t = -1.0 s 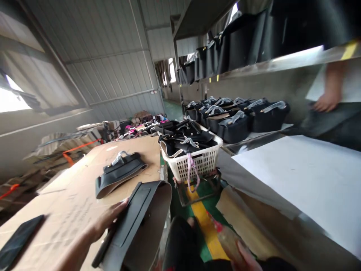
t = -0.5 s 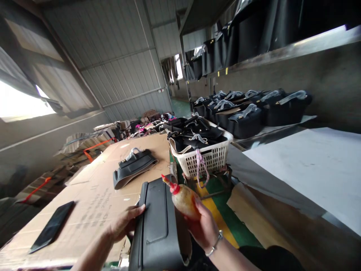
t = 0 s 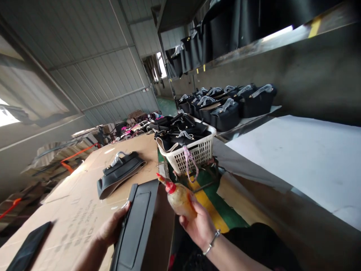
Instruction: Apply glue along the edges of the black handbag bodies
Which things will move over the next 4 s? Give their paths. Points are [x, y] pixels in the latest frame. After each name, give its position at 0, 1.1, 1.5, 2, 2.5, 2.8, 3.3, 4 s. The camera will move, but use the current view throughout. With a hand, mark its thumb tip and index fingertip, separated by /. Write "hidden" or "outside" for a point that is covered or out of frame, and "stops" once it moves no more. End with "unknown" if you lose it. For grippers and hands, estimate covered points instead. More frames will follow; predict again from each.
black handbag body: [144, 228] [145, 223] [145, 223] [145, 226] [144, 225] [143, 230] [144, 237] [146, 234]
amber glue bottle with red nozzle: [179, 199] [199, 194] [201, 203] [204, 221] [202, 200] [204, 213] [209, 244] [208, 231]
left hand: [130, 203]/[138, 213] [139, 197]/[143, 204] [139, 198]/[142, 208] [139, 199]/[142, 208] [141, 198]/[143, 210] [139, 199]/[141, 211] [137, 200]/[141, 207] [137, 201]/[143, 209]
right hand: [187, 195]/[183, 192] [203, 194]/[205, 191] [205, 203]/[207, 199] [209, 220]/[212, 216] [206, 200]/[208, 195] [207, 211]/[209, 208] [214, 241]/[214, 236] [214, 231]/[215, 225]

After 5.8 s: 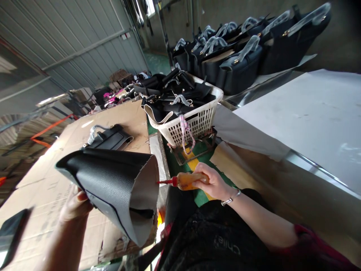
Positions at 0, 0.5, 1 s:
amber glue bottle with red nozzle: [187, 181] [190, 189] [188, 186]
right hand: [192, 181]/[195, 179] [195, 190]/[199, 188] [192, 187]/[195, 183]

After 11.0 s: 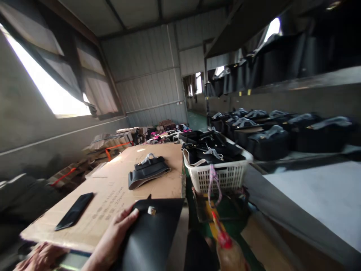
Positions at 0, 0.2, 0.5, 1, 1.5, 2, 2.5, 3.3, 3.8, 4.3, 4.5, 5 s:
black handbag body: [155, 235] [158, 227] [161, 217] [159, 215] [159, 215] [159, 216] [160, 216] [163, 216] [164, 217] stops
amber glue bottle with red nozzle: hidden [249, 259] [241, 244] [220, 212] [216, 207] [217, 206] [217, 208] [220, 217] [218, 229] [219, 243] [220, 225] [219, 243]

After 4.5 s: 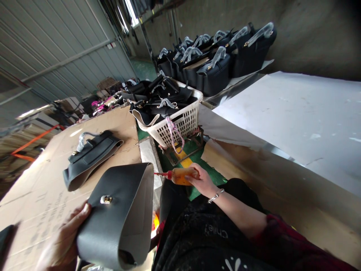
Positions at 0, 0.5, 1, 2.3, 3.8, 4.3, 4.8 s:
black handbag body: [117, 213] [118, 213] hidden [120, 212] [119, 218] [89, 185] [105, 195]
amber glue bottle with red nozzle: [182, 176] [183, 192] [183, 192] [185, 219] [187, 236] [196, 196] [191, 190]
right hand: [184, 176]/[188, 173] [185, 192]/[189, 188] [186, 192]/[190, 188] [189, 217]/[193, 212] [192, 232]/[194, 224] [200, 197]/[201, 191] [197, 191]/[199, 187]

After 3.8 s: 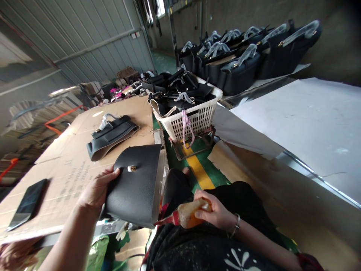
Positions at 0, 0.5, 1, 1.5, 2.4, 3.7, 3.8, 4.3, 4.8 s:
black handbag body: [135, 184] [118, 150] [125, 165] [132, 159] [132, 159] [121, 164] [121, 166] [119, 167] [118, 170]
amber glue bottle with red nozzle: [190, 214] [203, 183] [199, 177] [191, 164] [192, 170] [188, 177] [189, 179] [192, 177] [189, 181]
left hand: [122, 171]/[124, 167] [89, 149]/[93, 140] [117, 181]/[120, 175] [114, 172]/[118, 170] [119, 174]/[117, 174] [122, 185]/[120, 184] [121, 187]/[119, 188] [120, 191]/[121, 189] [127, 192]/[121, 195]
right hand: [195, 211]/[197, 206] [207, 183]/[208, 180] [204, 178]/[207, 176] [198, 165]/[201, 165] [195, 171]/[199, 171] [193, 177]/[198, 176] [193, 178]/[197, 178] stops

